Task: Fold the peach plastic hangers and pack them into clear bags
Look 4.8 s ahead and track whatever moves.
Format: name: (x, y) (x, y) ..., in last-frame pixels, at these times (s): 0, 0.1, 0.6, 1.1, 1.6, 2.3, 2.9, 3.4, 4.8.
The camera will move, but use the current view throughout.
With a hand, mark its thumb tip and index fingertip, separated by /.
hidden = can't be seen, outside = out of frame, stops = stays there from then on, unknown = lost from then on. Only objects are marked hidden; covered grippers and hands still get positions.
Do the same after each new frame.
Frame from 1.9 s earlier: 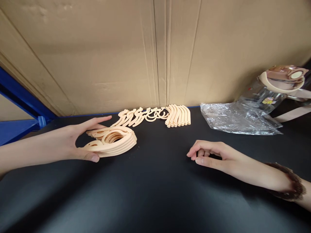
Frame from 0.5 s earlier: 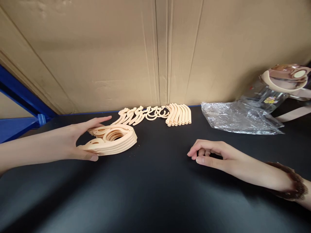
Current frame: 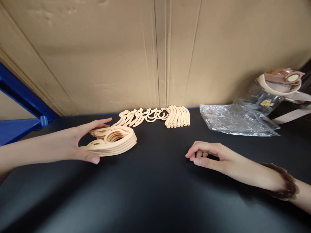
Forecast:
pair of short peach hanger end pieces: (121, 118) (121, 118) (121, 118) (123, 117) (124, 116) (129, 105) (176, 188) (180, 166) (175, 165)
left hand: (101, 151)/(108, 120) (103, 135)/(108, 115) (128, 116)/(125, 114) (134, 115)/(131, 113) (136, 115)/(133, 113) (146, 110)/(144, 106) (190, 163)/(196, 149) (170, 168)/(179, 156) (167, 171)/(177, 167)
right hand: (192, 160)/(188, 161) (191, 159)/(188, 161) (192, 160)/(188, 163) (191, 160)/(188, 162) (192, 162)/(188, 164) (192, 161)/(188, 162) (193, 157)/(195, 140) (190, 162)/(188, 161) (189, 163)/(189, 162)

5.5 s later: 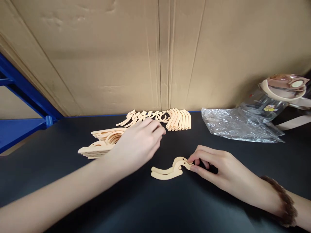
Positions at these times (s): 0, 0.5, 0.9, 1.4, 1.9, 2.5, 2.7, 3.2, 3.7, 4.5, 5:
peach plastic hanger hook: (164, 117) (167, 118) (167, 117) (167, 115) (164, 104) (160, 144) (158, 148) (158, 151) (160, 149) (163, 149) (163, 149)
left hand: (159, 136)/(161, 136) (164, 122)/(163, 120) (164, 125)/(165, 120) (159, 118)/(162, 118) (154, 101)/(158, 105) (153, 146)/(152, 152) (150, 148)/(149, 155) (149, 149)/(151, 153) (146, 151)/(157, 146) (143, 153)/(158, 147) (144, 154)/(158, 148)
right hand: (191, 166)/(190, 169) (193, 165)/(192, 169) (193, 165)/(192, 169) (194, 165)/(193, 169) (194, 164)/(191, 168) (193, 164)/(191, 168) (192, 162)/(190, 166) (192, 163)/(190, 167) (191, 163)/(189, 167) (192, 162)/(190, 166) (197, 142)/(194, 138)

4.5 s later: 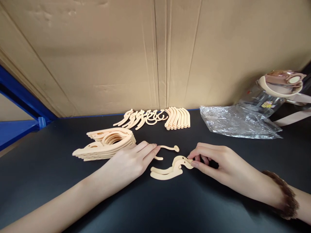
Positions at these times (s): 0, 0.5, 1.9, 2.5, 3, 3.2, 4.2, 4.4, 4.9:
peach plastic hanger hook: (162, 149) (162, 149) (161, 150) (163, 152) (165, 155) (167, 159) (166, 154) (168, 145) (184, 112)
long curved peach hanger arm: (185, 116) (185, 116) hidden (190, 119) (183, 141) (181, 146) (178, 150) stops
long curved peach hanger arm: (188, 116) (188, 116) hidden (192, 116) (184, 137) (182, 141) (177, 144) stops
left hand: (141, 153)/(157, 147) (142, 154)/(157, 148) (140, 155)/(156, 148) (143, 157)/(158, 151) (149, 161)/(161, 156) (152, 165)/(164, 160) (148, 161)/(158, 155) (152, 152)/(159, 147) (155, 155)/(158, 155)
right hand: (192, 161)/(189, 165) (197, 140)/(193, 136) unknown

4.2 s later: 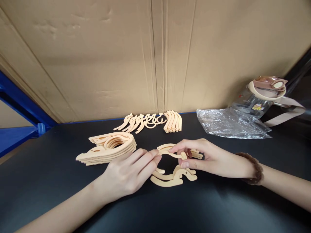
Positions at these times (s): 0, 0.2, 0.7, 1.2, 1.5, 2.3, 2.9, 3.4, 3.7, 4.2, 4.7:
peach plastic hanger hook: (166, 155) (168, 147) (182, 116) (183, 119) (183, 129) (180, 132) (178, 135) stops
long curved peach hanger arm: (178, 152) (178, 152) (179, 151) (178, 160) (173, 152) (205, 230) (185, 190) (181, 184) (181, 182) (180, 173) (174, 166)
left hand: (150, 162)/(159, 157) (153, 154)/(159, 149) (156, 157)/(158, 157) (153, 154)/(156, 155) (150, 149)/(155, 146) (173, 218)/(188, 218) (160, 184)/(175, 182) (160, 181)/(174, 177) (158, 180)/(174, 178) (153, 173)/(167, 171) (150, 168)/(167, 164)
right hand: (179, 166)/(168, 157) (185, 159)/(179, 157) (188, 130)/(184, 128) (186, 136)/(178, 129) (182, 143)/(177, 137) (179, 148)/(176, 143) (178, 152)/(175, 149) stops

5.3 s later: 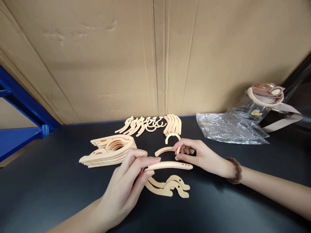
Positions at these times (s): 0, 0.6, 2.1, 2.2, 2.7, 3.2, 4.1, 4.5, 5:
peach plastic hanger hook: (175, 140) (180, 138) (184, 145) (184, 147) (179, 150) (179, 153) (181, 152) (181, 150) (183, 149)
long curved peach hanger arm: (168, 165) (175, 181) (143, 167) (145, 167) (151, 170) (151, 170) (152, 169) (150, 172) (148, 172)
left hand: (144, 166)/(159, 161) (151, 166)/(159, 166) (159, 171)/(167, 167) (158, 172)/(168, 166) (165, 176)/(170, 167) (161, 175)/(171, 166) (160, 173)/(171, 165) (159, 173)/(170, 161) (163, 171)/(167, 160)
right hand: (175, 156)/(173, 153) (178, 156)/(179, 157) (181, 158)/(182, 155) (181, 160)/(181, 157) (179, 159)/(178, 155) (178, 162)/(176, 159) (178, 162)/(178, 166) (178, 158)/(178, 164) (178, 158)/(176, 163)

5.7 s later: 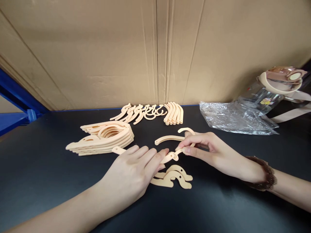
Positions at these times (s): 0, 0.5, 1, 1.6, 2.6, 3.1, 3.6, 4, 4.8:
peach plastic hanger hook: (188, 138) (187, 139) (179, 135) (168, 132) (151, 128) (159, 135) (160, 139) (162, 140) (158, 137)
long curved peach hanger arm: (146, 162) (145, 162) (141, 165) (131, 170) (147, 165) (138, 191) (136, 193) (137, 197) (140, 187)
long curved peach hanger arm: (175, 138) (175, 138) (175, 138) (176, 138) (186, 157) (186, 159) (186, 160) (187, 163) (187, 164)
left hand: (162, 161)/(166, 151) (162, 163)/(167, 151) (163, 165)/(164, 155) (152, 163)/(159, 156) (155, 139)/(164, 146) (165, 151)/(172, 172) (168, 153)/(176, 157) (170, 162)/(177, 164) (168, 163)/(172, 155)
right hand: (180, 149)/(176, 153) (179, 150)/(176, 155) (179, 150)/(171, 149) (183, 145)/(172, 139) (177, 158)/(197, 162) (179, 165)/(192, 163) (179, 168)/(192, 163) (180, 173)/(193, 166) (178, 170)/(192, 168)

